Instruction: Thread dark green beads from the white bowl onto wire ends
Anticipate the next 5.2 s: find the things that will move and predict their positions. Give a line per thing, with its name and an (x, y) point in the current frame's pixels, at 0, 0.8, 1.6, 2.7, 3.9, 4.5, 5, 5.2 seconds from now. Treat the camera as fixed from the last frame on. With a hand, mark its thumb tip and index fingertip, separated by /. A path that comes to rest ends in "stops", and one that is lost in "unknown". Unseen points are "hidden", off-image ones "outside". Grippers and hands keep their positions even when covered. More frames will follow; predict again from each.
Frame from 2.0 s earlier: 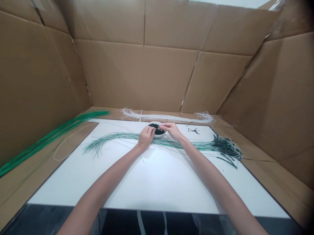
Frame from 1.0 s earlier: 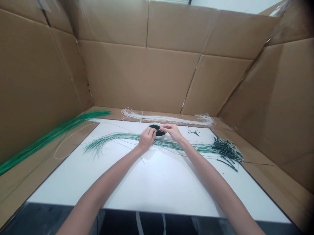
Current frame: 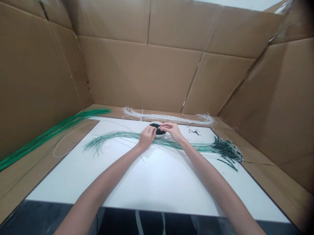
right hand: (161, 129)/(160, 125) (161, 129)/(161, 125) (161, 129)/(160, 126) (160, 130)/(158, 130) (158, 131)/(156, 132) stops

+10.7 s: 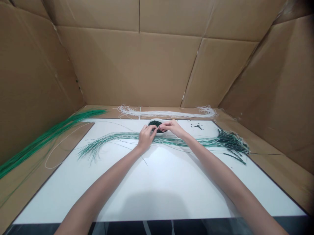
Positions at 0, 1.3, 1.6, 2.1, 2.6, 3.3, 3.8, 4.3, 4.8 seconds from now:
left hand: (157, 130)/(157, 129) (157, 130)/(158, 129) (157, 130)/(158, 129) (157, 130)/(157, 128) (158, 130)/(158, 129) (151, 131)/(150, 121) (150, 131)/(151, 123) (154, 130)/(154, 128) (153, 129)/(153, 129)
right hand: (160, 128)/(158, 128) (160, 127)/(159, 128) (159, 128)/(158, 129) (160, 128)/(158, 128) (160, 129)/(158, 129) (166, 122)/(165, 124) (168, 122)/(168, 123) stops

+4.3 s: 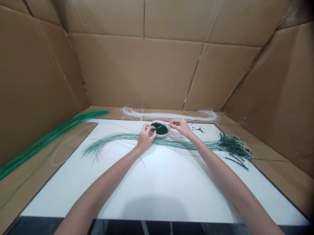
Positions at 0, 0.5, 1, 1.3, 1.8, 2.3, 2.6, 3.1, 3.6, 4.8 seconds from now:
single thin green wire: (158, 128) (157, 128) (157, 128) (157, 128) (158, 128) (159, 129) (159, 129) (157, 128) (151, 125) (157, 129)
right hand: (169, 124)/(169, 126) (169, 124)/(169, 126) (169, 124)/(168, 126) (168, 125)/(167, 127) (168, 125)/(167, 127) (161, 130)/(160, 131) (163, 128)/(162, 129) (164, 126)/(163, 128) (158, 134)/(157, 133) (160, 129)/(158, 129)

